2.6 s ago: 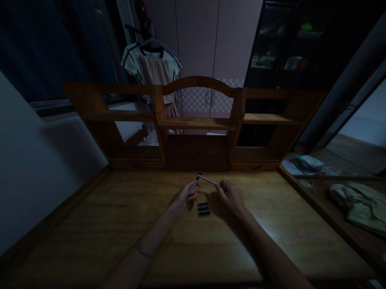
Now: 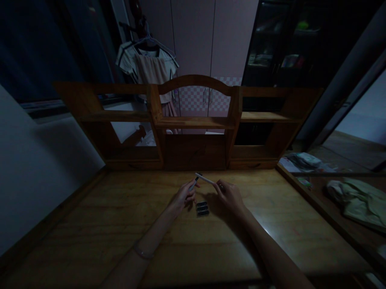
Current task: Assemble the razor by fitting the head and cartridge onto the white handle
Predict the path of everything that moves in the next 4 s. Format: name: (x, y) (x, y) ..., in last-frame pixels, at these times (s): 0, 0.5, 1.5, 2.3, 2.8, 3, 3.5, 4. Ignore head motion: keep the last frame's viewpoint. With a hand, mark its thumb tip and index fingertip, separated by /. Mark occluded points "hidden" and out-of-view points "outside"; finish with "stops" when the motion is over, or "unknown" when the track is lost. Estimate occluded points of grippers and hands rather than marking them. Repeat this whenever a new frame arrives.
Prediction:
white toothbrush: (212, 183) (212, 183) (214, 179) (213, 180) (216, 179) (214, 181) (221, 176) (228, 212)
left hand: (194, 181)/(199, 186) (194, 181)/(199, 187) (194, 181)/(199, 186) (196, 181)/(200, 186) (196, 181)/(198, 183) (196, 181)/(199, 183) (193, 178)/(196, 183) (187, 179)/(190, 183)
right hand: (216, 185)/(216, 189) (216, 185)/(217, 189) (219, 183)/(219, 188) (218, 183)/(220, 188) (220, 182)/(221, 188) (219, 183)/(220, 189) (227, 180)/(225, 181) (234, 212)/(235, 213)

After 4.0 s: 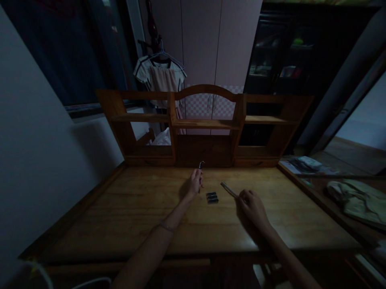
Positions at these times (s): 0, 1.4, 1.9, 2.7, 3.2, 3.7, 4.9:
razor handle: (200, 173) (203, 175) (205, 174) (212, 177) (212, 178) (213, 179) (214, 182)
dark razor cartridge: (212, 197) (210, 196) (220, 172) (222, 175) (224, 175) (222, 177) (223, 182)
left hand: (200, 170)/(202, 174) (204, 170)/(205, 176) (207, 171)/(208, 173) (216, 177)/(218, 179) (216, 178)/(217, 181) (216, 178)/(217, 182) (219, 182)/(219, 184)
right hand: (241, 198)/(242, 200) (216, 201)/(213, 197) (223, 176)/(221, 176) (224, 180)/(223, 175) (226, 179)/(228, 174) (227, 178)/(224, 179) (226, 178)/(222, 175)

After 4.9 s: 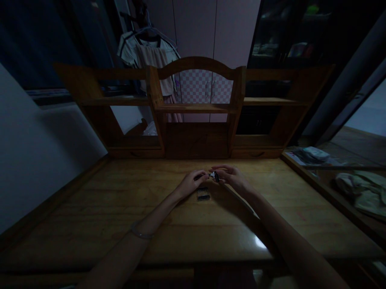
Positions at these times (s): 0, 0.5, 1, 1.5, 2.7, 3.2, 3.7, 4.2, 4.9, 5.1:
dark razor cartridge: (216, 176) (215, 173) (215, 171) (211, 173) (208, 177) (208, 178) stops
left hand: (209, 176)/(210, 179) (208, 175)/(211, 176) (207, 173)/(211, 175) (205, 173)/(206, 180) (204, 177)/(202, 185) stops
right hand: (218, 171)/(214, 168) (219, 169)/(215, 166) (215, 177)/(210, 164) (214, 181)/(209, 168) (212, 186)/(206, 172) (212, 187)/(206, 172) (213, 187)/(207, 172) (213, 188)/(207, 173) stops

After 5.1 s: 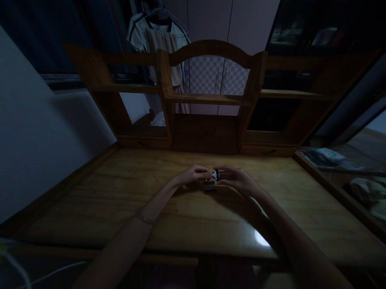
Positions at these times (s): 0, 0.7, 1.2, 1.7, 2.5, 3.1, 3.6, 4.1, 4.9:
right hand: (221, 184)/(215, 170) (223, 183)/(215, 169) (223, 184)/(216, 170) (222, 185)/(215, 171) (221, 185)/(214, 171) (221, 185)/(215, 177) (223, 185)/(217, 181) (221, 181)/(216, 169) (223, 179)/(219, 166)

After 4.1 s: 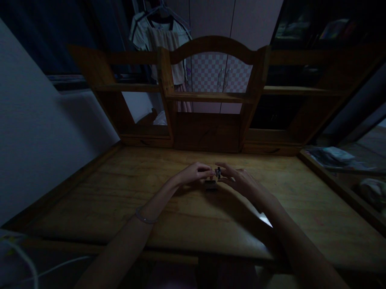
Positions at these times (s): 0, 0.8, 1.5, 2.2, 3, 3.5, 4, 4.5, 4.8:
left hand: (215, 174)/(212, 179) (214, 168)/(212, 177) (213, 168)/(211, 177) (210, 165)/(209, 173) (211, 167)/(210, 176) stops

